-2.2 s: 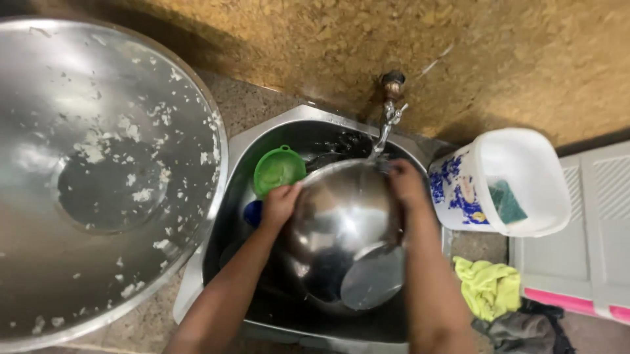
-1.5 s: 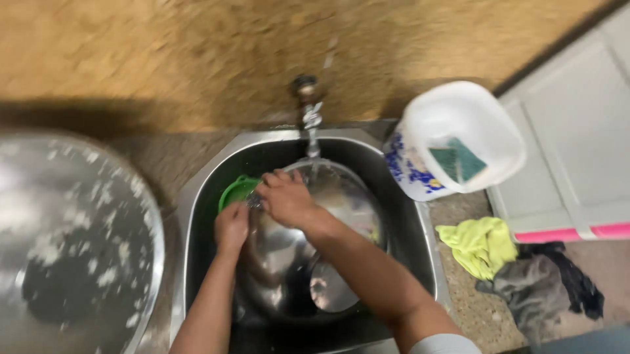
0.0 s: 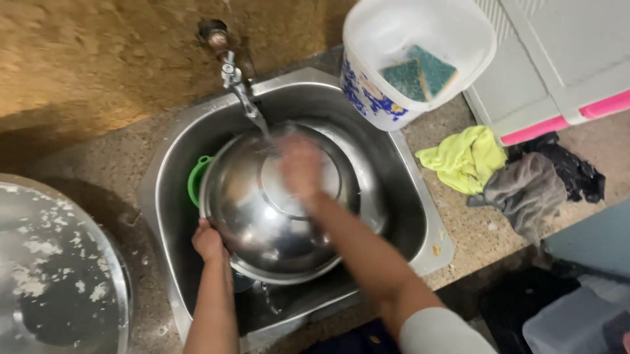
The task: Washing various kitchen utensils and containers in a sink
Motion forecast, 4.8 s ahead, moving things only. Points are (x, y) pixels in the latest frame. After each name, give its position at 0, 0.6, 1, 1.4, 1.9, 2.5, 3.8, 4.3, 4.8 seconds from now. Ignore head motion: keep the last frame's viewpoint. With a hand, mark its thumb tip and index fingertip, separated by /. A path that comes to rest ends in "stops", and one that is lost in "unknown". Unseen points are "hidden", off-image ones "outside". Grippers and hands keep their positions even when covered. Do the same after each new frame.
medium stainless steel mixing bowl: (281, 204) (303, 224) (320, 304) (270, 258) (256, 231) (253, 231) (260, 223) (282, 205) (286, 202)
yellow and green sponge: (429, 73) (429, 73) (429, 73) (429, 73) (429, 73) (429, 73) (244, 227) (240, 191) (278, 163)
left hand: (218, 209)/(227, 210) (222, 218)/(235, 224) (291, 290)/(242, 287) (201, 239)/(159, 231) (199, 233)/(180, 211) (204, 230)/(184, 201) (208, 231)/(190, 206) (224, 251)/(202, 224) (224, 246)/(209, 220)
right hand: (324, 215)/(328, 219) (392, 196)/(390, 192) (427, 255)/(440, 200) (302, 295)/(297, 286) (267, 136)/(247, 110) (239, 70)/(253, 72) (240, 227)/(234, 219) (250, 197)/(248, 184) (282, 175)/(285, 171)

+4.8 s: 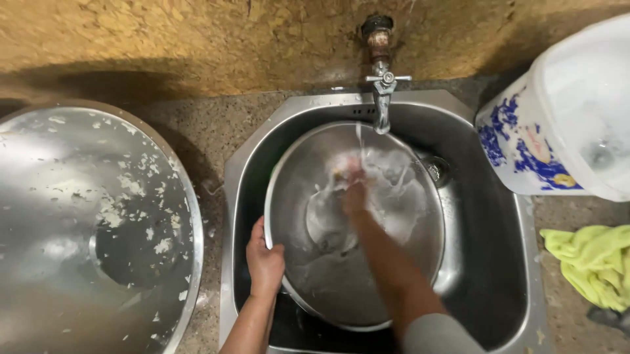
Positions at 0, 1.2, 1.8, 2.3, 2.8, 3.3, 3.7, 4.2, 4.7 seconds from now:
medium stainless steel mixing bowl: (354, 224) (363, 243) (346, 236) (350, 235) (355, 232) (353, 220) (350, 217) (350, 223) (414, 258)
yellow and green sponge: (346, 171) (338, 144) (318, 151) (384, 145) (290, 216) (323, 241) (382, 259) (294, 272) (426, 247)
left hand: (279, 246)/(272, 213) (289, 264)/(275, 240) (270, 252)/(261, 230) (271, 248)/(266, 227) (273, 254)/(271, 244) (276, 251)/(271, 237) (271, 241)/(265, 228) (271, 238)/(261, 221) (343, 220)/(325, 207)
right hand: (346, 184)/(350, 181) (338, 149)/(334, 128) (315, 154)/(316, 147) (376, 151)/(383, 143) (302, 226)/(296, 204) (349, 224)/(334, 224) (373, 274)/(366, 261) (291, 290)/(289, 264) (401, 268)/(385, 216)

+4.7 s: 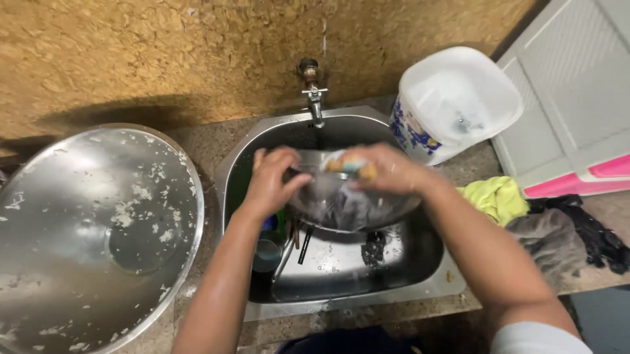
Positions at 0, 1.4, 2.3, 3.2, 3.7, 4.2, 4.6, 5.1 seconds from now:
medium stainless steel mixing bowl: (352, 192) (329, 216) (313, 201) (321, 223) (353, 225) (342, 206) (325, 201) (334, 215)
yellow and green sponge: (349, 168) (360, 142) (338, 174) (399, 164) (295, 205) (315, 181) (399, 189) (395, 164)
left hand: (307, 177)/(294, 172) (279, 179)/(288, 188) (261, 179)/(267, 189) (266, 196)/(270, 206) (294, 211)/(297, 212) (277, 202)/(277, 209) (260, 195)/(265, 197) (264, 210)/(265, 209)
right hand: (342, 191)/(329, 163) (345, 145)/(348, 149) (330, 195)/(337, 181) (395, 161)/(395, 146) (296, 206)/(297, 200) (326, 184)/(326, 175) (396, 179)/(401, 177) (385, 157)/(387, 145)

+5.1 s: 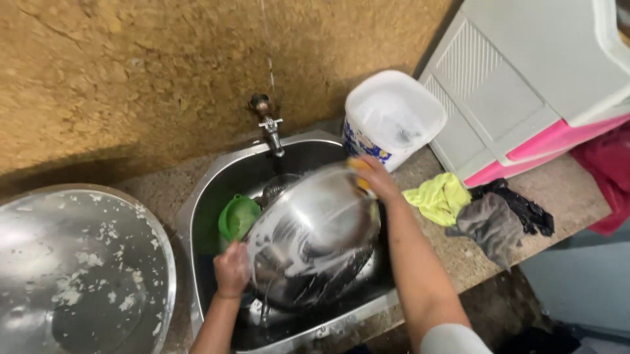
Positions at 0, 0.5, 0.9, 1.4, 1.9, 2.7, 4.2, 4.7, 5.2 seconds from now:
medium stainless steel mixing bowl: (313, 234) (324, 248) (296, 240) (293, 244) (275, 236) (288, 248) (285, 226) (291, 215) (309, 252)
yellow and green sponge: (361, 174) (262, 234) (353, 190) (349, 199) (339, 221) (346, 200) (297, 221) (321, 279) (425, 118)
left hand: (242, 243)/(243, 241) (252, 242)/(253, 249) (223, 237)/(223, 251) (233, 213)/(233, 226) (212, 207)/(212, 215) (213, 236)/(212, 253) (220, 229)/(220, 224) (233, 240)/(241, 244) (318, 282)/(311, 285)
right hand: (351, 170)/(350, 158) (276, 236)/(268, 229) (348, 179)/(349, 171) (344, 197)/(341, 190) (334, 222)/(336, 216) (348, 201)/(344, 193) (303, 220)/(309, 204) (334, 255)/(328, 258) (421, 124)/(427, 111)

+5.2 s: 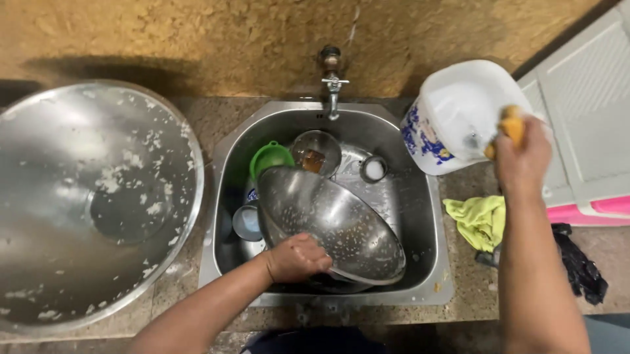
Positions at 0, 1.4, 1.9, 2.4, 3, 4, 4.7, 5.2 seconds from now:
medium stainless steel mixing bowl: (330, 228) (294, 144) (294, 151) (315, 188) (317, 196) (311, 197) (308, 188) (312, 178)
yellow and green sponge: (508, 131) hidden hidden hidden (468, 134) stops
left hand: (329, 260)/(321, 261) (289, 187)/(273, 155) (286, 191)/(275, 162) (290, 191)/(275, 169) (277, 196)/(263, 172) (270, 201)/(262, 173) (269, 204)/(261, 174) (270, 211)/(263, 177)

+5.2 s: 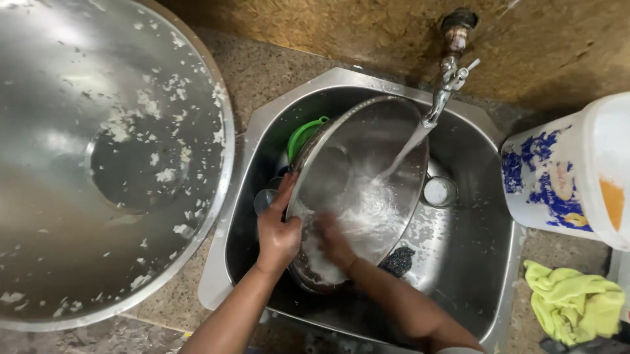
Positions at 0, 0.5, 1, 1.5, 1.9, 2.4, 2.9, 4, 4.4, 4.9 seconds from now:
medium stainless steel mixing bowl: (357, 192) (356, 193) (355, 195) (353, 189) (349, 203) (369, 268) (391, 212) (379, 186) (377, 189) (384, 188)
chrome tap handle: (460, 75) (460, 75) (460, 75) (460, 75) (460, 75) (460, 75) (460, 75) (456, 59) stops
left hand: (293, 218)/(295, 174) (289, 221)/(292, 181) (288, 225)/(288, 191) (285, 216)/(284, 180) (278, 194)/(279, 155) (278, 158)/(292, 166) (286, 113)/(268, 106) (303, 144)/(311, 154) (302, 142)/(309, 151) (311, 142)/(316, 152)
right hand: (320, 235)/(328, 207) (348, 241)/(335, 209) (308, 255)/(308, 226) (300, 263)/(295, 236) (370, 291)/(358, 278) (470, 282)/(469, 299) (534, 175)/(531, 195) (449, 60)/(463, 69) (397, 129)/(410, 129) (359, 152)/(362, 133)

